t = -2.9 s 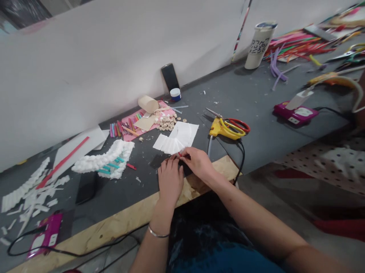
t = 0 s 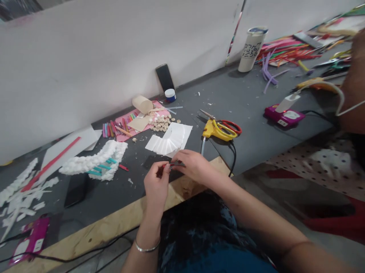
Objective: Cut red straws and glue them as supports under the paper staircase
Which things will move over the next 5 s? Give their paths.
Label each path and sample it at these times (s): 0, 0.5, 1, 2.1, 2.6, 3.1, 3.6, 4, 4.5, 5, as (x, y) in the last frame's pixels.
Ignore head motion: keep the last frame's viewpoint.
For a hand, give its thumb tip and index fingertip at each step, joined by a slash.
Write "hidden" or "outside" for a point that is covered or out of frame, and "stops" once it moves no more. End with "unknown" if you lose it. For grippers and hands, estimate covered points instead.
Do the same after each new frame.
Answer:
scissors with yellow and red handles: (220, 124) (221, 124) (212, 168) (193, 189) (193, 191) (237, 123) (228, 117) (239, 127) stops
short red straw piece: (172, 163) (171, 169) (163, 167) (156, 180) (155, 182) (161, 176) (170, 165) (173, 160) (178, 154) (177, 154)
left hand: (169, 164)/(168, 163) (167, 173)/(165, 174) (161, 172)/(161, 170) (155, 182)/(156, 180) (153, 186)/(155, 184) (158, 178)/(156, 178) (173, 166)/(174, 164) (176, 163)/(176, 161) (168, 165)/(166, 162) (170, 157)/(171, 159)
right hand: (175, 165)/(174, 164) (222, 127)/(226, 128) (203, 183)/(203, 162) (176, 206)/(187, 188) (174, 201)/(190, 194) (228, 135)/(233, 124) (215, 134)/(213, 131) (179, 164)/(177, 165) (179, 157)/(176, 157) (178, 157)/(176, 157)

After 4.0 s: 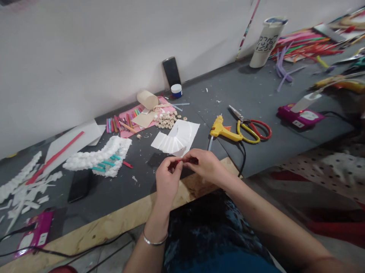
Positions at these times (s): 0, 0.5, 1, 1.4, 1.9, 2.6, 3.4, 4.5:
short red straw piece: (180, 159) (184, 153) (183, 152) (182, 152) (182, 150) (184, 154) (188, 157) (184, 156)
left hand: (183, 162)/(183, 160) (175, 164)/(172, 160) (177, 156)/(177, 158) (176, 155)/(174, 161) (177, 154)/(176, 160) (177, 167)/(179, 164) (166, 173)/(167, 159) (173, 170)/(177, 159)
right hand: (186, 164)/(184, 164) (186, 156)/(182, 156) (184, 156)/(182, 156) (184, 155)/(182, 156) (183, 154)/(182, 155) (184, 157)/(183, 156) (186, 161)/(190, 158) (183, 158)/(185, 157)

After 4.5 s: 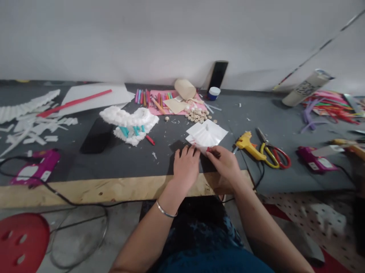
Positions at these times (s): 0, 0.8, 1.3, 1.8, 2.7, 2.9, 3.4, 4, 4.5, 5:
scissors with yellow and red handles: (271, 150) (271, 150) (271, 144) (273, 185) (262, 198) (264, 199) (270, 202) (300, 193) (278, 198) (269, 196)
short red straw piece: (209, 150) (208, 156) (217, 161) (228, 165) (240, 169) (242, 169) (242, 170) (260, 167) (259, 168) (258, 170)
left hand: (197, 158)/(201, 150) (209, 152)/(206, 156) (221, 161)/(217, 167) (228, 163)/(227, 171) (241, 169)/(239, 174) (245, 170)/(241, 175) (247, 173)/(244, 177) (264, 166)/(256, 171) (263, 168)/(255, 167) (262, 172)/(254, 170)
right hand: (208, 151)/(207, 152) (228, 155)/(224, 153) (269, 145)/(275, 144) (265, 194)/(258, 180) (255, 206)/(254, 198) (258, 207)/(256, 201) (265, 201)/(262, 207) (288, 190)/(278, 192) (270, 198)/(262, 192) (261, 198)/(260, 192)

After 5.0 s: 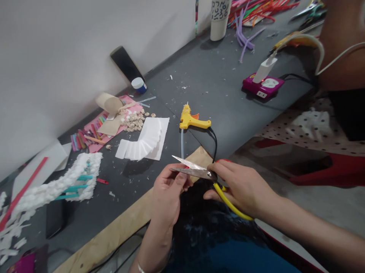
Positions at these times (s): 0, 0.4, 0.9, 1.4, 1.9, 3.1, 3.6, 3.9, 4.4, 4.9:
scissors with yellow and red handles: (216, 181) (215, 182) (215, 185) (217, 183) (195, 114) stops
short red straw piece: (186, 168) (187, 168) (186, 170) (186, 171) (153, 182) (156, 158) (151, 155) stops
left hand: (187, 170)/(185, 169) (187, 172)/(183, 171) (189, 173)/(184, 174) (189, 172)/(185, 172) (154, 182)/(155, 180) (151, 176)/(152, 163) (155, 174)/(154, 162) (155, 174)/(155, 163) (151, 173)/(152, 162) (148, 167)/(147, 157)
right hand: (204, 194)/(211, 177) (203, 199)/(209, 179) (204, 204)/(210, 185) (205, 197)/(217, 188) (194, 121)/(193, 110) (160, 161)/(159, 161) (156, 159)/(156, 158) stops

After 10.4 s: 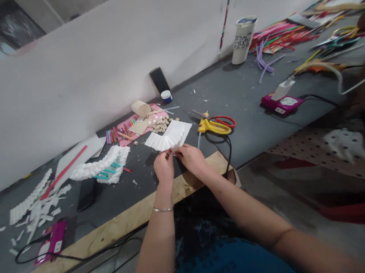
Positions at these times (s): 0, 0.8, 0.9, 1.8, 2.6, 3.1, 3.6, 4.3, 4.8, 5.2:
rolled red paper straw: (127, 170) (127, 170) (127, 170) (132, 173) (178, 179) (183, 182) (174, 181) (172, 181) (177, 183) (176, 184)
left hand: (171, 153)/(171, 151) (140, 179)/(142, 181) (137, 181)/(138, 177) (122, 184)/(128, 171) (174, 183)/(177, 182) (174, 179)/(179, 176) (165, 174)/(168, 172) (157, 175)/(159, 174) (174, 187)/(173, 188) (173, 187)/(173, 189)
right hand: (178, 153)/(178, 156) (177, 156)/(176, 158) (176, 157)/(175, 160) (183, 166)/(179, 163) (177, 178)/(177, 178) (184, 178)/(183, 177) (181, 177)/(179, 181) (179, 183)/(178, 188) (176, 186)/(181, 193) (178, 179)/(173, 177)

